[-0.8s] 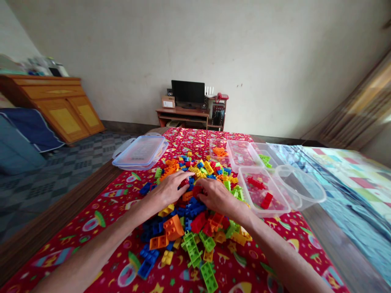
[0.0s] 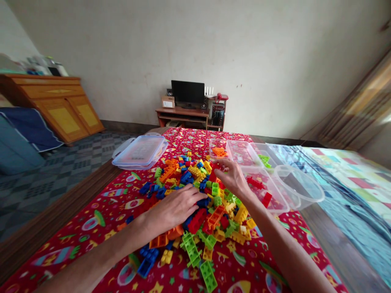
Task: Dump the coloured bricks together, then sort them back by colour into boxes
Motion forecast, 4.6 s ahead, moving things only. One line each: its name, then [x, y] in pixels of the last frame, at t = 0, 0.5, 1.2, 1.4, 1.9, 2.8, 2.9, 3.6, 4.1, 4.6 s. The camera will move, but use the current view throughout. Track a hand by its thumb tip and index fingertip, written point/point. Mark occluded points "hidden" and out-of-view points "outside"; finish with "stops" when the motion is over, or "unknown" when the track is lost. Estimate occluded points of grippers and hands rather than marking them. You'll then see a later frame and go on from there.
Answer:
handful of red bricks: [214, 175] [207, 173] [194, 190] [195, 190] [256, 170] [255, 192] stops
left hand: [199, 205]/[207, 199] [188, 181]/[192, 178] [182, 169]/[191, 157] [185, 169]/[191, 157] [182, 170]/[189, 171] [181, 187]/[190, 186] [182, 189]/[190, 185] [183, 180]/[189, 178] [188, 181]/[191, 182] [195, 177]/[191, 163]
right hand: [216, 171]/[211, 165] [214, 167]/[209, 166] [191, 192]/[188, 185] [192, 191]/[188, 185] [255, 159]/[251, 158] [220, 186]/[213, 180] [215, 193]/[208, 182] [206, 186]/[203, 180] [206, 181]/[202, 173] [204, 180]/[200, 173]

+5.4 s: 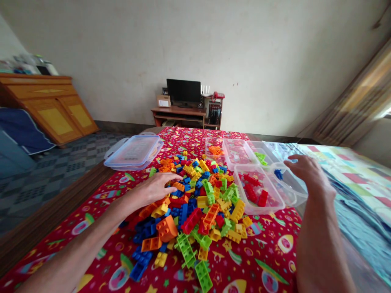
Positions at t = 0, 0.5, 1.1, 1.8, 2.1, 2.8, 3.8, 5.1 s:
square orange brick: [167, 229] [167, 229] [168, 220] [193, 182] [195, 182] hidden hidden hidden
long orange brick: [178, 186] [174, 180] [172, 175] hidden hidden hidden hidden hidden
handful of orange bricks: hidden hidden hidden hidden hidden hidden [203, 175] [189, 180]
left hand: [177, 187]/[183, 180] [178, 184]/[183, 177] [179, 178]/[181, 171] [191, 182]/[198, 176] [189, 182]/[188, 164] [219, 285]/[236, 287] [182, 176]/[185, 167] [191, 179]/[189, 173]
right hand: [285, 160]/[286, 160] [204, 185]/[199, 187] [172, 222]/[163, 218] [192, 187]/[189, 172] [194, 187]/[189, 171] [217, 143]/[215, 138] [204, 182]/[195, 172] [190, 184]/[194, 180]

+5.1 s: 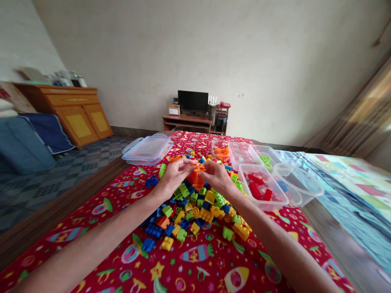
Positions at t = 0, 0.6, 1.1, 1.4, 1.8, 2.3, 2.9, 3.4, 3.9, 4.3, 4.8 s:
handful of orange bricks: [195, 176] [220, 153] stops
handful of red bricks: hidden hidden hidden hidden [198, 179] [195, 181] [209, 168] [203, 170] [247, 157] [258, 181] [258, 181]
left hand: [199, 167]/[197, 165] [185, 156]/[190, 156] [170, 146]/[175, 148] [178, 158]/[182, 159] [194, 181]/[199, 175] [192, 177]/[201, 172] [193, 184]/[197, 181] [196, 175]/[196, 161] [193, 171]/[196, 170] [190, 178]/[194, 174] [184, 191]/[191, 187]
right hand: [198, 173]/[201, 171] [221, 150]/[217, 149] [219, 143]/[219, 144] [220, 153]/[216, 154] [225, 176]/[218, 175] [204, 178]/[201, 175] [206, 171]/[206, 166] [203, 174]/[200, 167] [247, 161]/[244, 160] [247, 161]/[245, 157] [198, 187]/[195, 185]

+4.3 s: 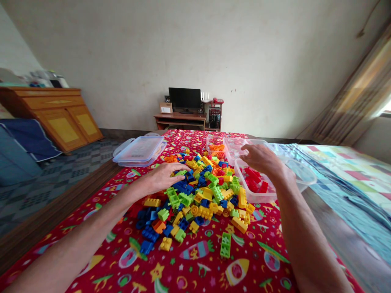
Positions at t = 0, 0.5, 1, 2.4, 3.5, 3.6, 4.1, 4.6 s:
handful of blue bricks: hidden [187, 188] [190, 176] [288, 164] [288, 174] stops
handful of green bricks: hidden hidden hidden hidden [209, 175] [208, 176] [207, 176] [207, 167]
left hand: [186, 176]/[190, 172] [180, 190]/[187, 185] [186, 176]/[188, 172] [189, 177]/[193, 178] [190, 177]/[190, 178] [186, 175]/[187, 176] [182, 174]/[186, 169] [176, 173]/[179, 166]
right hand: [242, 155]/[240, 152] [194, 185]/[192, 183] [194, 180]/[194, 177] [287, 156]/[286, 155] [213, 180]/[205, 172] [214, 180]/[205, 175] [209, 180]/[200, 174] [208, 173]/[201, 161]

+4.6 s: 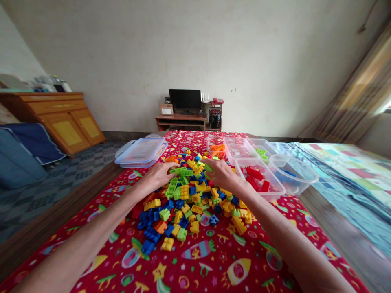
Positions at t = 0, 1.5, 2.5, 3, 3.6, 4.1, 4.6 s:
handful of green bricks: [207, 167] [264, 153] stops
handful of green bricks: hidden hidden [205, 174] [198, 175] [201, 172] [189, 181] [187, 180]
left hand: [177, 173]/[180, 167] [190, 172]/[193, 170] [184, 179]/[183, 179] [199, 180]/[194, 167] [184, 177]/[186, 174] [189, 169]/[188, 165] [192, 166]/[191, 164]
right hand: [208, 173]/[202, 161] [264, 138]/[266, 132] [212, 177]/[205, 173] [198, 182]/[189, 172] [203, 175]/[197, 169] [186, 188]/[183, 186] [182, 187]/[183, 188]

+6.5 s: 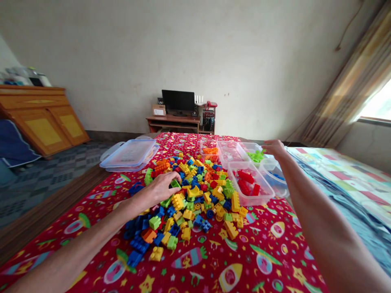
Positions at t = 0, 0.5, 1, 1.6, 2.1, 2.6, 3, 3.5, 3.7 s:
left hand: [180, 187]/[180, 183] [186, 179]/[186, 174] [182, 189]/[183, 185] [185, 198]/[186, 194] [193, 179]/[189, 182] [195, 176]/[198, 174] [219, 199]/[220, 191] [209, 186]/[208, 182] [207, 183]/[207, 172]
right hand: [261, 145]/[262, 143] [230, 147]/[225, 147] [193, 194]/[187, 190] [201, 180]/[192, 175] [215, 162]/[211, 164] [218, 181]/[215, 179] [215, 179]/[211, 175] [214, 175]/[209, 174] [206, 178]/[205, 183]

